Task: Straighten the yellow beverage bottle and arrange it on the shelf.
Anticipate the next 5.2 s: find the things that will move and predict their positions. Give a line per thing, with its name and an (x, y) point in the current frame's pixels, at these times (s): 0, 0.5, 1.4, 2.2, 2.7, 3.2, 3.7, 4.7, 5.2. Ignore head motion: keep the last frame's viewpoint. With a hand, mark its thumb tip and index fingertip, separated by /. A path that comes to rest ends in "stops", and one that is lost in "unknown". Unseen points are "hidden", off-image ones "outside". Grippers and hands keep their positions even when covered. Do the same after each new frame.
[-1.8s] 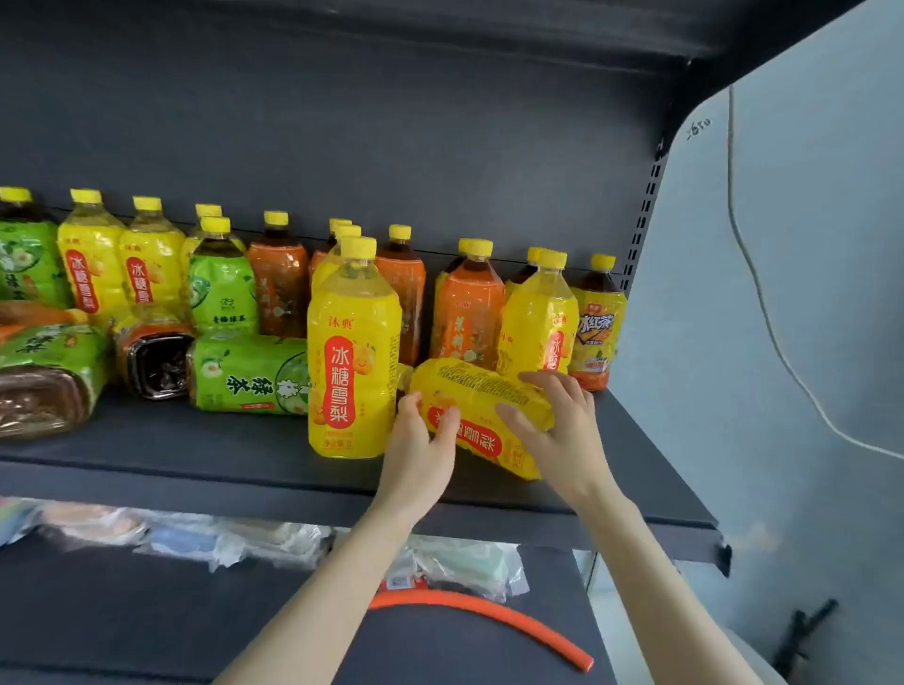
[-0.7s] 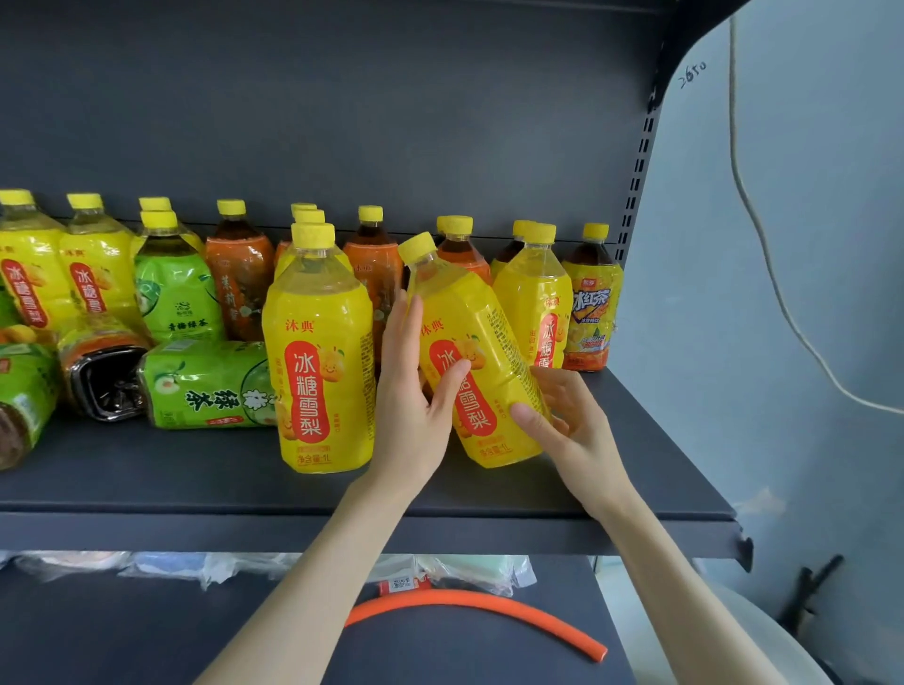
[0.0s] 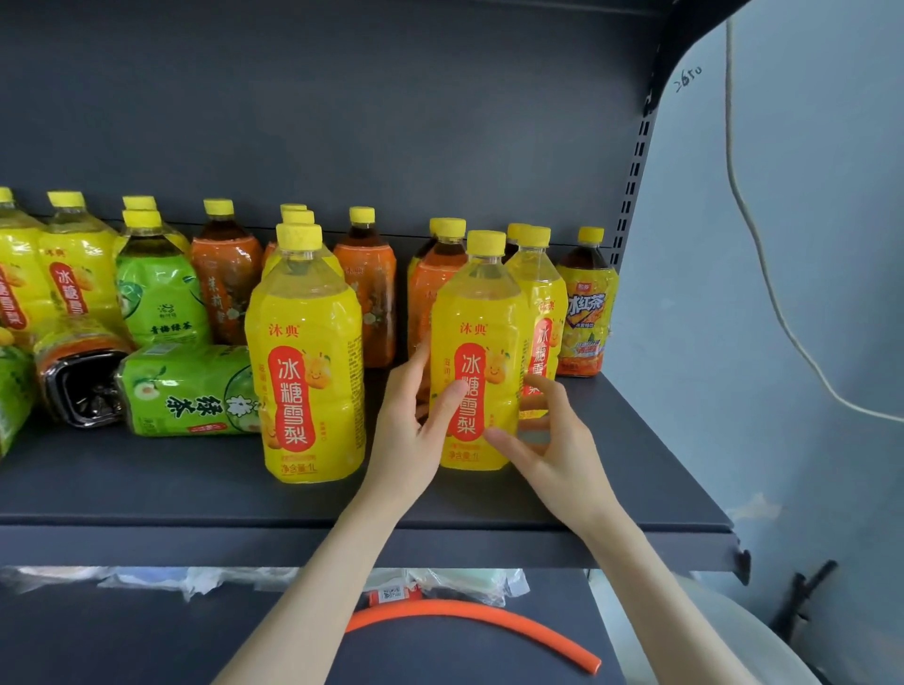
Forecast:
green plum tea bottle: (195, 391) (195, 391) (195, 391) (217, 394) (135, 367) (118, 377) (187, 355) stops
yellow-label iced black tea bottle: (82, 371) (82, 371) (82, 371) (82, 371) (82, 371) (82, 371) (82, 371) (57, 347) (72, 352)
left hand: (466, 384)/(438, 331) (451, 403)/(434, 354) (179, 424)/(169, 401) (225, 406)/(209, 339) (130, 392)/(91, 339) (70, 390)/(112, 356) (148, 388)/(164, 346) outside outside
right hand: (487, 426)/(516, 370) (485, 426)/(518, 363) (267, 418)/(361, 372) (269, 411)/(354, 358) (250, 418)/(333, 365) (101, 368)/(168, 322) (188, 344)/(242, 309) (7, 350)/(65, 325) (37, 352)/(98, 329)

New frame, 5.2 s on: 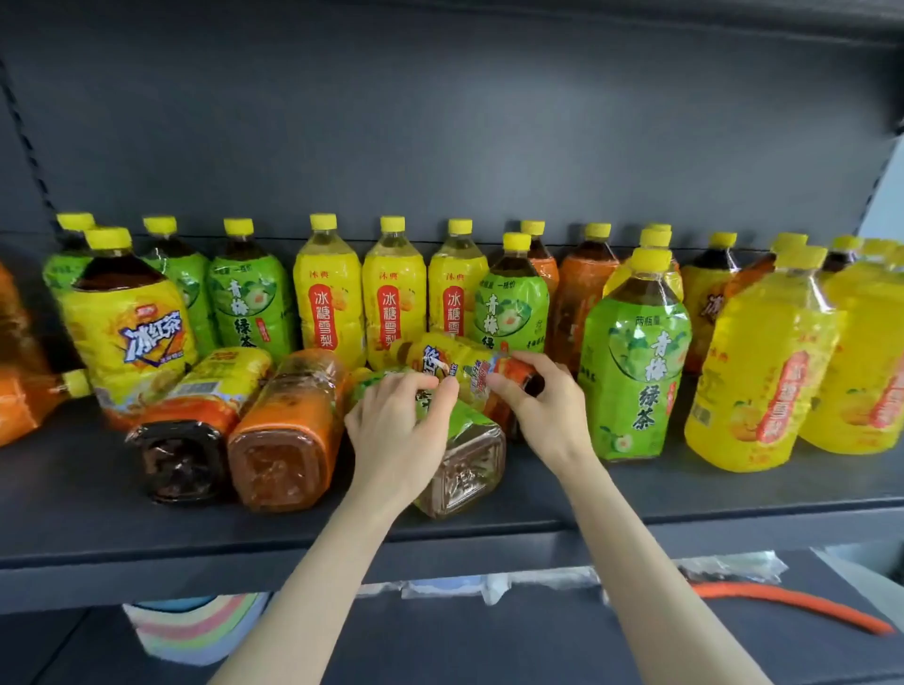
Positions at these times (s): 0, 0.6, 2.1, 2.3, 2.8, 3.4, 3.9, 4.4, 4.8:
yellow-label iced black tea bottle: (463, 371) (483, 298) (515, 345) stops
green plum tea bottle: (449, 449) (449, 449) (428, 439) (432, 438) (438, 382) (446, 376) stops
left hand: (448, 372)/(444, 372) (483, 267)/(449, 244) (416, 409)/(384, 415) (422, 421)/(417, 415) (428, 410)/(395, 361) (425, 418)/(397, 358) (287, 444)/(293, 437) (226, 399)/(223, 391) (221, 404)/(233, 397)
right hand: (488, 373)/(508, 349) (514, 364)/(536, 315) (469, 410)/(447, 420) (475, 425)/(450, 423) (464, 478)/(477, 397) (453, 471)/(483, 391) (394, 464)/(392, 461) (282, 388)/(330, 387) (287, 406)/(310, 391)

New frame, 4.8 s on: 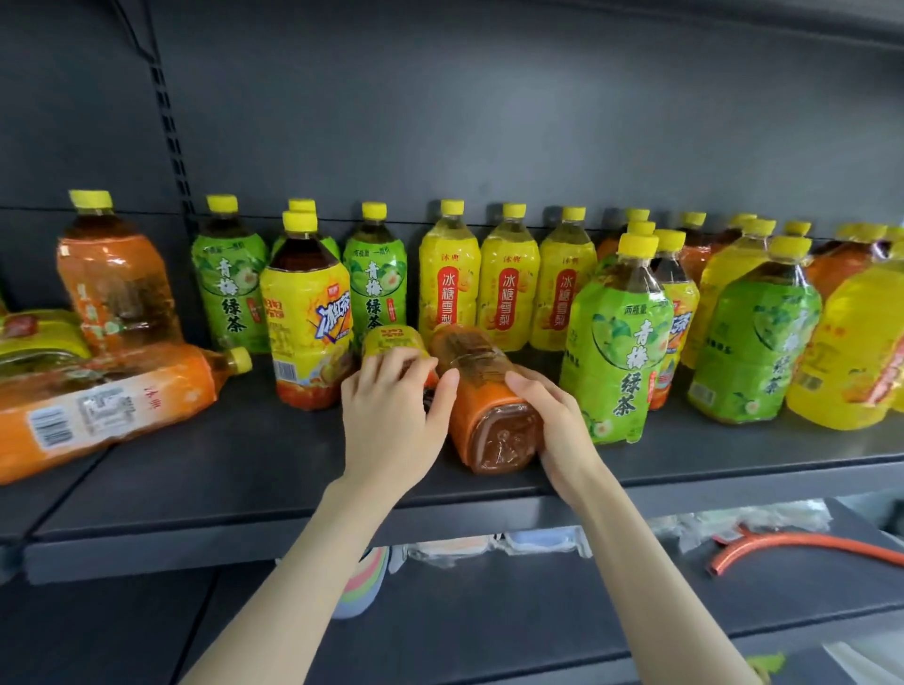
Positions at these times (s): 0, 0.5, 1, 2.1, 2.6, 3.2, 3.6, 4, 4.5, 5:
orange jasmine tea bottle: (483, 397) (487, 378) (489, 332) (487, 318) stops
yellow-label iced black tea bottle: (395, 353) (395, 353) (395, 353) (399, 387) (399, 381) (388, 350) stops
left hand: (449, 373)/(432, 369) (498, 319)/(436, 310) (482, 338)/(472, 271) (381, 348)/(359, 352) (383, 372)/(396, 364) (390, 392)/(372, 350) (386, 412)/(355, 356) (382, 399)/(363, 348) (323, 420)/(322, 405) (39, 418)/(44, 407)
right hand: (505, 374)/(496, 363) (509, 408)/(514, 355) (463, 414)/(525, 316) (449, 377)/(450, 367) (424, 396)/(424, 366) (406, 446)/(428, 347) (400, 431)/(427, 348) (403, 424)/(436, 348) (406, 410)/(409, 400) (193, 409)/(200, 403)

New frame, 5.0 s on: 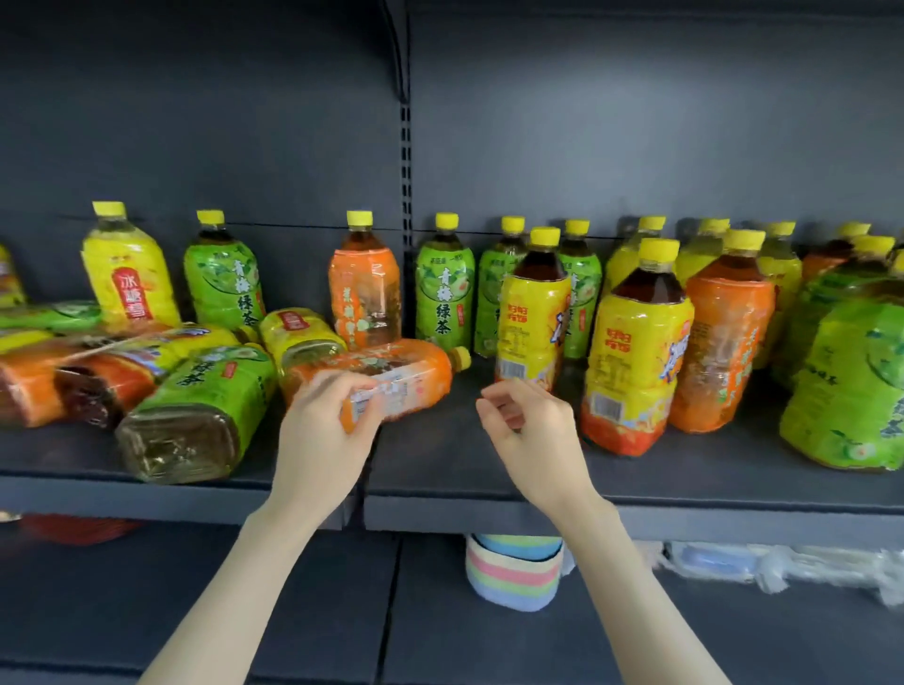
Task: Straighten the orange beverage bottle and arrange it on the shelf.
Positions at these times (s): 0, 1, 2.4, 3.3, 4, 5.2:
orange jasmine tea bottle: (384, 381) (393, 396) (413, 326) stops
yellow pear drink bottle: (301, 340) (301, 340) (301, 340) (301, 340) (287, 337) (238, 246)
left hand: (375, 395)/(373, 387) (376, 354)/(378, 360) (397, 374)/(372, 319) (232, 300)/(238, 300) (291, 305)/(280, 293) (246, 243)/(234, 178)
right hand: (483, 398)/(482, 392) (417, 351)/(427, 366) (427, 350)/(452, 300) (295, 329)/(295, 327) (290, 320)/(336, 330) (251, 300)/(294, 253)

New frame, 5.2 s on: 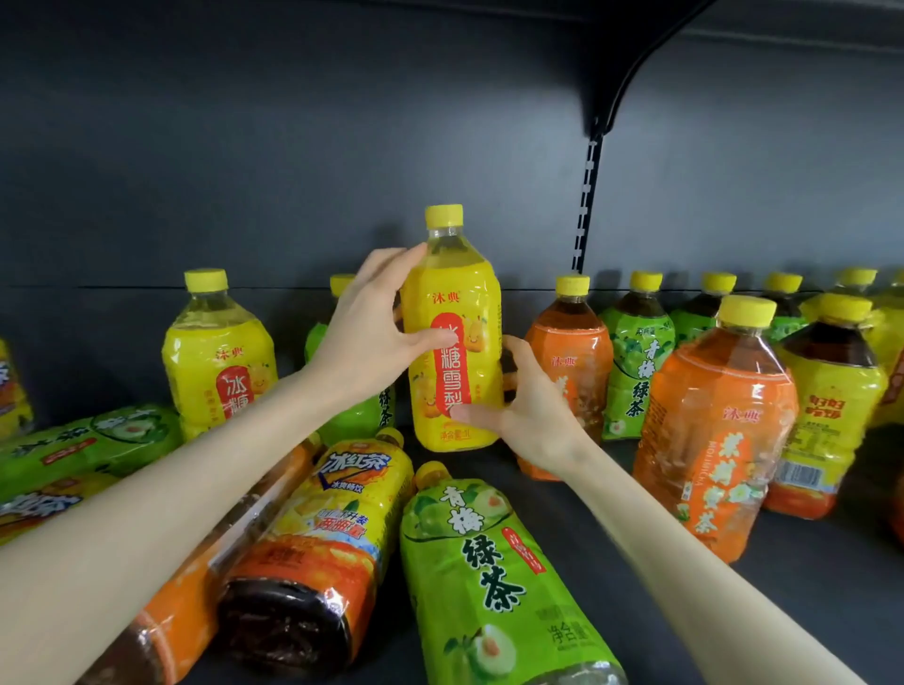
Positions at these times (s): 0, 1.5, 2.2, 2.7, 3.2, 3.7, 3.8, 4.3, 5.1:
yellow pear drink bottle: (452, 339) (433, 348) stops
green plum tea bottle: (494, 586) (494, 586) (513, 624) (547, 505) (509, 480) (509, 473) stops
yellow-label iced black tea bottle: (322, 544) (322, 544) (322, 544) (322, 544) (322, 544) (322, 544) (322, 544) (317, 560) (321, 563)
left hand: (457, 332)/(428, 241) (431, 440)/(424, 434) (510, 586)/(470, 604) (576, 637)/(477, 466) (503, 570)/(451, 453) (441, 595)/(437, 562) (380, 618)/(383, 600) (256, 629)/(247, 573) (280, 556)/(288, 556)
right hand: (447, 407)/(483, 335) (494, 474)/(496, 457) (541, 554)/(511, 573) (584, 517)/(568, 414) (527, 495)/(547, 398) (564, 522)/(566, 450) (563, 540)/(553, 509) (337, 552)/(367, 503) (343, 607)/(336, 574)

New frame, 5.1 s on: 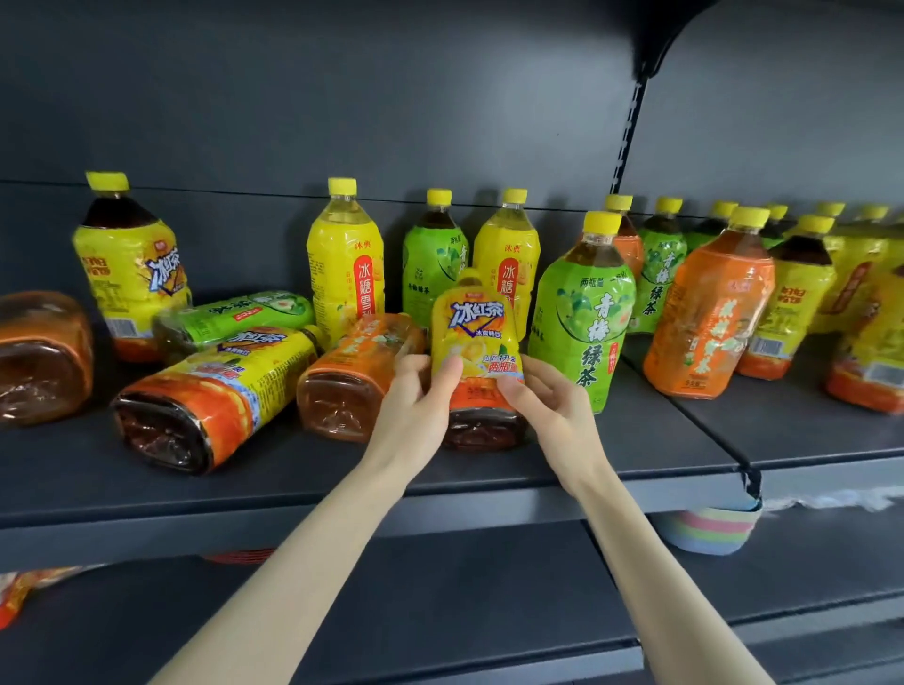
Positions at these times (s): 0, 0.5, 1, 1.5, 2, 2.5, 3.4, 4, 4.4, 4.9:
yellow-label iced black tea bottle: (477, 360) (478, 332) (480, 318) stops
orange jasmine tea bottle: (359, 376) (359, 376) (359, 376) (359, 376) (368, 374) (354, 332) (374, 312) stops
left hand: (456, 352)/(453, 358) (466, 366)/(439, 320) (473, 351)/(439, 307) (346, 359)/(332, 345) (328, 350)/(331, 353) (344, 391)/(323, 360) (357, 389)/(333, 324) (244, 375)/(246, 373) (181, 350)/(188, 370) (146, 374)/(200, 379)
right hand: (498, 380)/(489, 364) (481, 407)/(513, 333) (490, 382)/(527, 319) (443, 380)/(437, 373) (383, 349)/(387, 359) (380, 371)/(384, 328) (380, 355)/(421, 297) (346, 358)/(352, 363) (237, 353)/(292, 362) (213, 342)/(277, 348)

